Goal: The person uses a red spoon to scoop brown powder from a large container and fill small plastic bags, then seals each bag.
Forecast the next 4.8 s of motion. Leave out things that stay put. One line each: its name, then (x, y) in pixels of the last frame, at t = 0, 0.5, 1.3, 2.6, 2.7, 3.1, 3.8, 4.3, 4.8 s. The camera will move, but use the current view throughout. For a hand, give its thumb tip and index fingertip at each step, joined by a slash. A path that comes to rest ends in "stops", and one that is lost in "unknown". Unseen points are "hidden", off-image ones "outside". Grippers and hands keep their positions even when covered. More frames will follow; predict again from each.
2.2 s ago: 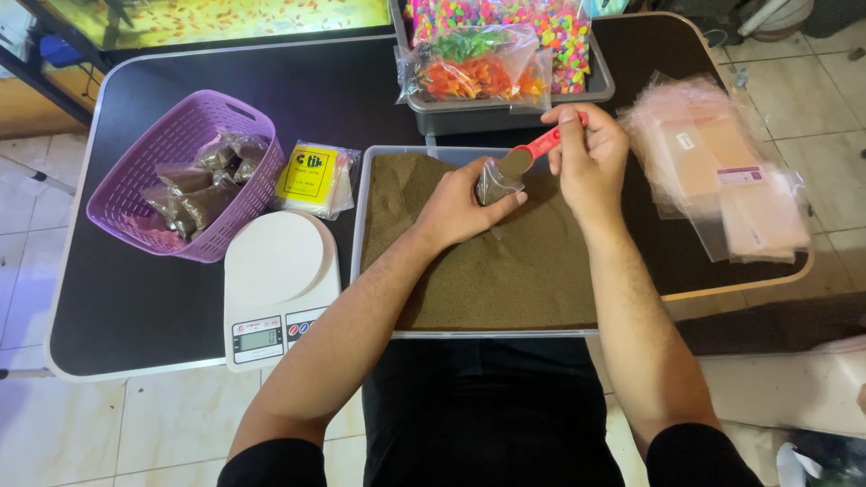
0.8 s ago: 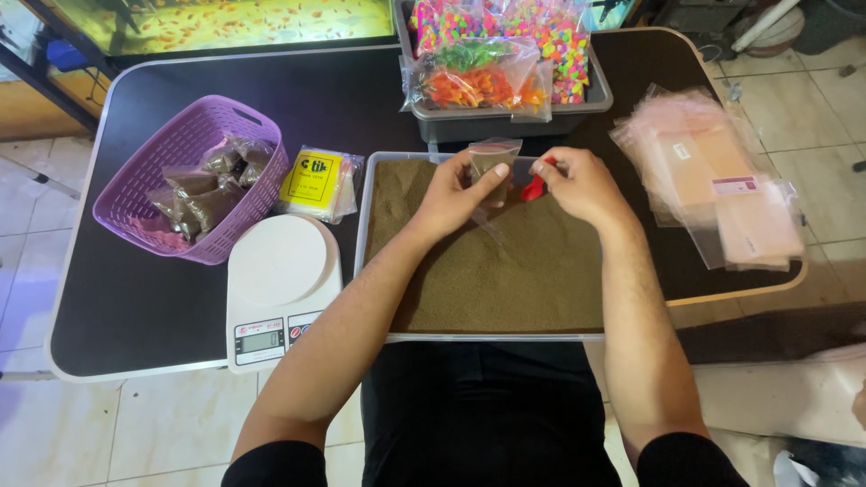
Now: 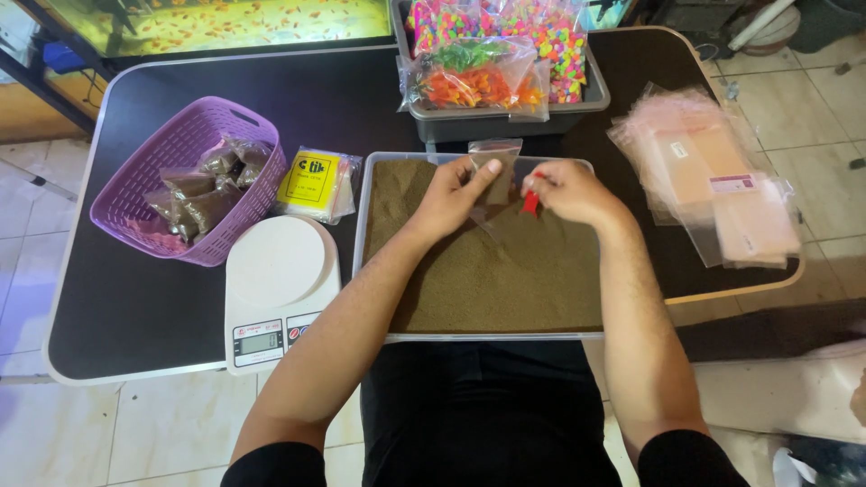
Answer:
red measuring spoon: (532, 200) (525, 216) (555, 144) (546, 144) (557, 147) (531, 200) stops
small clear plastic bag: (492, 173) (476, 174) (488, 187) (490, 185) (492, 187) (497, 195) (515, 162) (504, 170) (499, 178)
left hand: (498, 165)/(502, 174) (512, 188)/(493, 159) (514, 200)/(505, 176) (515, 197)/(500, 165) (504, 179)/(502, 167) (480, 160)/(485, 169) (490, 155)/(494, 148) (490, 153)/(492, 152) (505, 171)/(501, 154)
right hand: (528, 185)/(524, 191) (520, 198)/(521, 211) (589, 115)/(568, 118) (583, 124)/(556, 131) (585, 119)/(562, 131) (528, 183)/(524, 178) (540, 143)/(539, 146) (528, 149)/(525, 148) (520, 157)/(518, 154)

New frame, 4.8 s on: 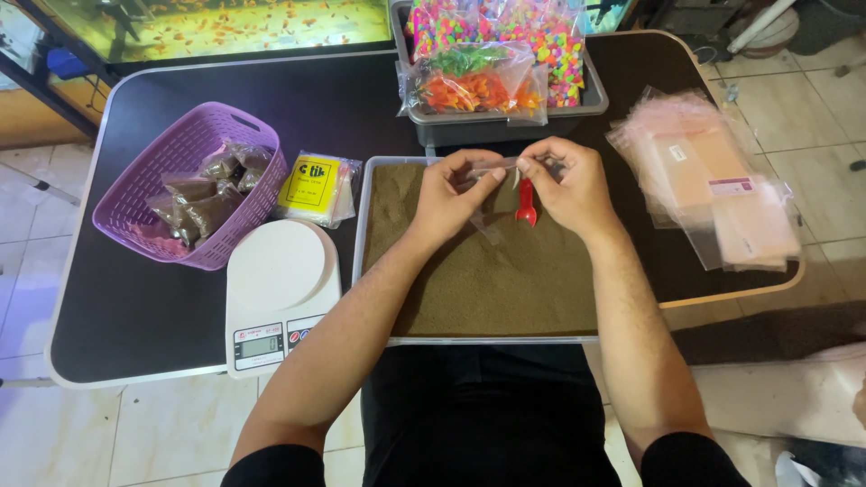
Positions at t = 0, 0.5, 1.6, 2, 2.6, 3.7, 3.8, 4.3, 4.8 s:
left hand: (504, 174)/(500, 157) (494, 165)/(497, 157) (486, 158)/(493, 152) (491, 161)/(491, 160) (484, 160)/(484, 155) (505, 174)/(506, 163) (502, 171)/(502, 163) (496, 161)/(498, 154) (503, 175)/(503, 162)

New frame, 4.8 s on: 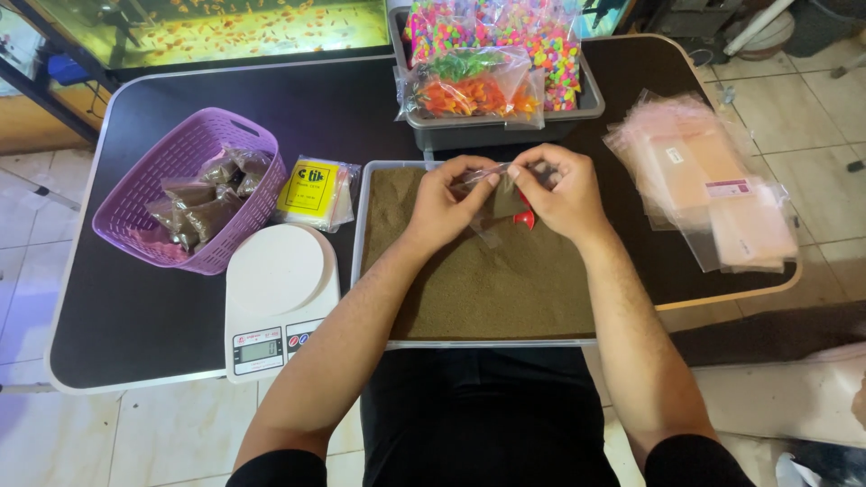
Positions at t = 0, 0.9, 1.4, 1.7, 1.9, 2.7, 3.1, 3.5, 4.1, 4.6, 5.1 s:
small clear plastic bag: (502, 191) (507, 192) (510, 188) (516, 181) (519, 179) (506, 180) (443, 131) (265, 220) (266, 275) stops
left hand: (499, 178)/(498, 165) (497, 180)/(494, 175) (496, 181)/(491, 176) (500, 188)/(497, 178) (498, 189)/(497, 177) (490, 178)/(486, 158) (464, 151)/(447, 119) (291, 219)/(272, 202) (225, 246)/(191, 223) (199, 255)/(196, 249) (278, 256)/(254, 246)
right hand: (511, 172)/(510, 168) (515, 173)/(512, 173) (517, 166)/(518, 168) (527, 160)/(531, 163) (532, 157)/(537, 160) (531, 153)/(529, 154) (512, 166)/(515, 172) (499, 183)/(506, 188) stops

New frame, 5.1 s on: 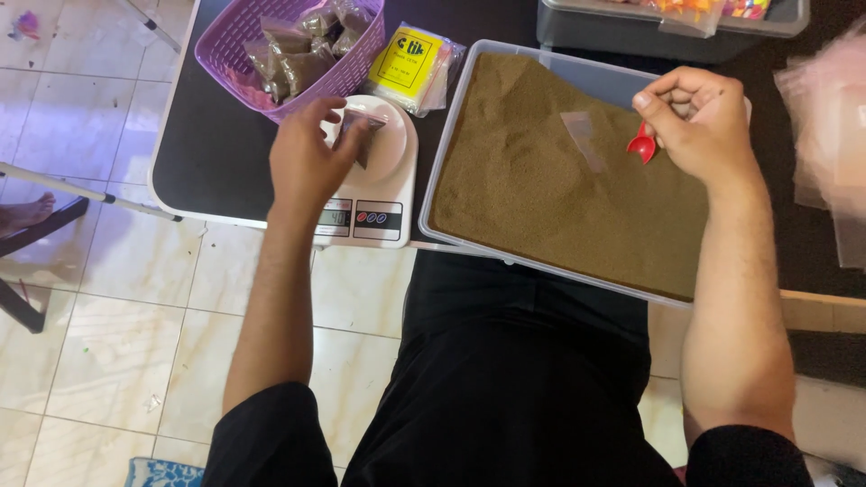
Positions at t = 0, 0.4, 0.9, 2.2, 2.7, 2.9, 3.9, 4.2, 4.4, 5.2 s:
red measuring spoon: (644, 138) (646, 138) (653, 125) (627, 136) (653, 81) (653, 83) (650, 101) (650, 103) (652, 100) (627, 113)
small clear plastic bag: (356, 137) (350, 101) (326, 45) stops
small clear plastic bag: (583, 139) (583, 139) (583, 139) (594, 117) (598, 96) (596, 101) (579, 80) (573, 80) (571, 93) (580, 66)
left hand: (368, 122)/(345, 106) (369, 109)/(355, 79) (448, 50)/(433, 5) (590, 98)/(600, 73) (599, 77)/(596, 70) (598, 83)/(596, 74) (585, 45)/(588, 49) (597, 56)/(584, 55) (599, 65)/(583, 65) (594, 43)/(587, 63)
right hand: (637, 95)/(643, 103) (636, 96)/(642, 104) (670, 80)/(669, 93) (619, 133)/(624, 123) (650, 78)/(662, 66) (646, 93)/(656, 47) (665, 75)/(654, 80) (665, 78)/(652, 82) (666, 74)/(654, 81) (636, 95)/(623, 101)

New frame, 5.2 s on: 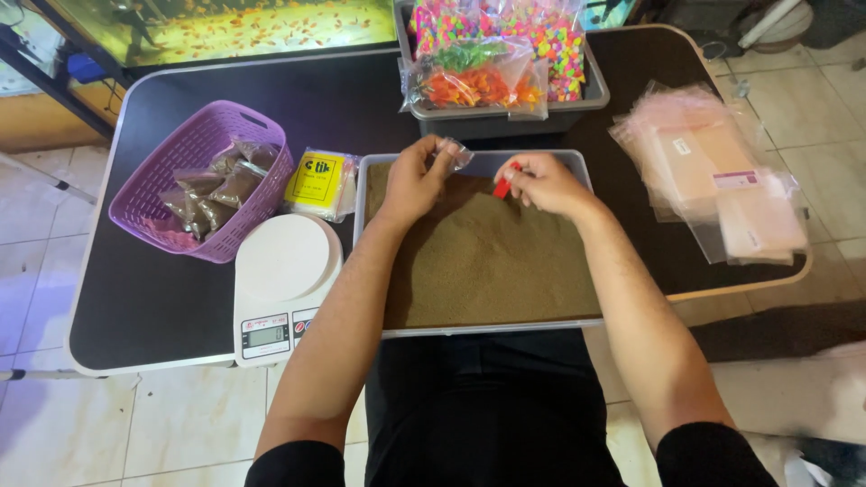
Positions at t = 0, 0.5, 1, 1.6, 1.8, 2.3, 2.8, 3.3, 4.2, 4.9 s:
red measuring spoon: (505, 185) (506, 185) (519, 173) (527, 156) (522, 160) (514, 154) (541, 141) (505, 197) (541, 151) (530, 155)
small clear plastic bag: (452, 162) (455, 159) (464, 177) (485, 202) (496, 204) (496, 184) (474, 172) (462, 164) (493, 205) (498, 203)
left hand: (456, 145)/(457, 159) (462, 153)/(455, 152) (470, 157)/(470, 155) (497, 183)/(493, 181) (503, 184)/(501, 179) (503, 163)/(506, 154) (481, 169)/(483, 151) (456, 143)/(463, 147) (500, 189)/(504, 189) (503, 184)/(509, 185)
right hand: (507, 171)/(499, 177) (511, 167)/(503, 172) (526, 146)/(517, 154) (540, 130)/(529, 135) (533, 133)/(521, 139) (531, 133)/(518, 139) (574, 113)/(552, 119) (505, 174)/(500, 189) (558, 123)/(542, 129) (546, 124)/(530, 131)

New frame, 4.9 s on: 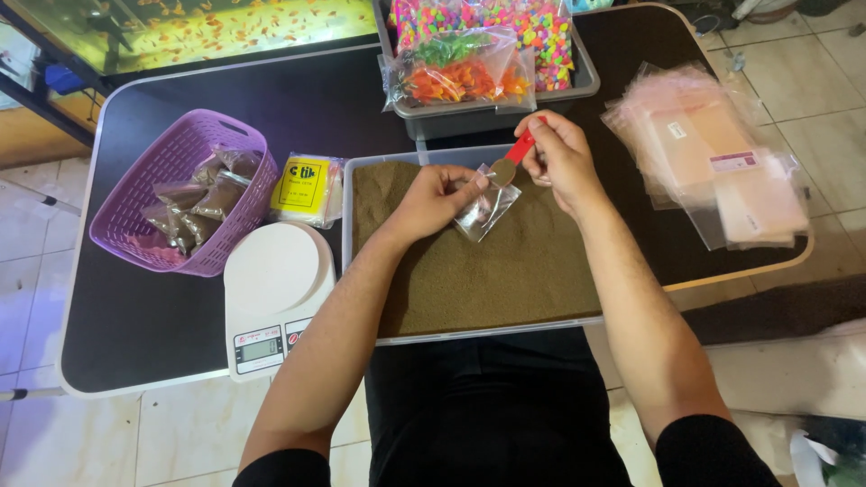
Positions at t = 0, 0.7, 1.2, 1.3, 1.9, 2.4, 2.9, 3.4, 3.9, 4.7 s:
red measuring spoon: (517, 153) (511, 153) (503, 153) (504, 151) (506, 180) (496, 192) (518, 161) (533, 138) (516, 144) (549, 128)
small clear plastic bag: (486, 204) (491, 191) (484, 189) (484, 187) (443, 151) (433, 149) (455, 161) (481, 188) (488, 190) (464, 153)
left hand: (490, 185)/(496, 185) (488, 177)/(496, 168) (484, 168)/(493, 159) (483, 167)/(490, 156) (421, 127)/(436, 133) (426, 130)/(431, 136) (460, 152)/(454, 150) (495, 181)/(489, 176) (477, 159)/(489, 173) (475, 185)/(461, 121)
right hand: (532, 120)/(515, 127) (524, 126)/(511, 133) (522, 126)/(507, 134) (526, 123)/(510, 131) (509, 154)/(501, 159) (501, 171)/(493, 182) (529, 127)/(515, 136) (555, 108)/(539, 114) (535, 116)/(521, 122) (583, 100)/(566, 108)

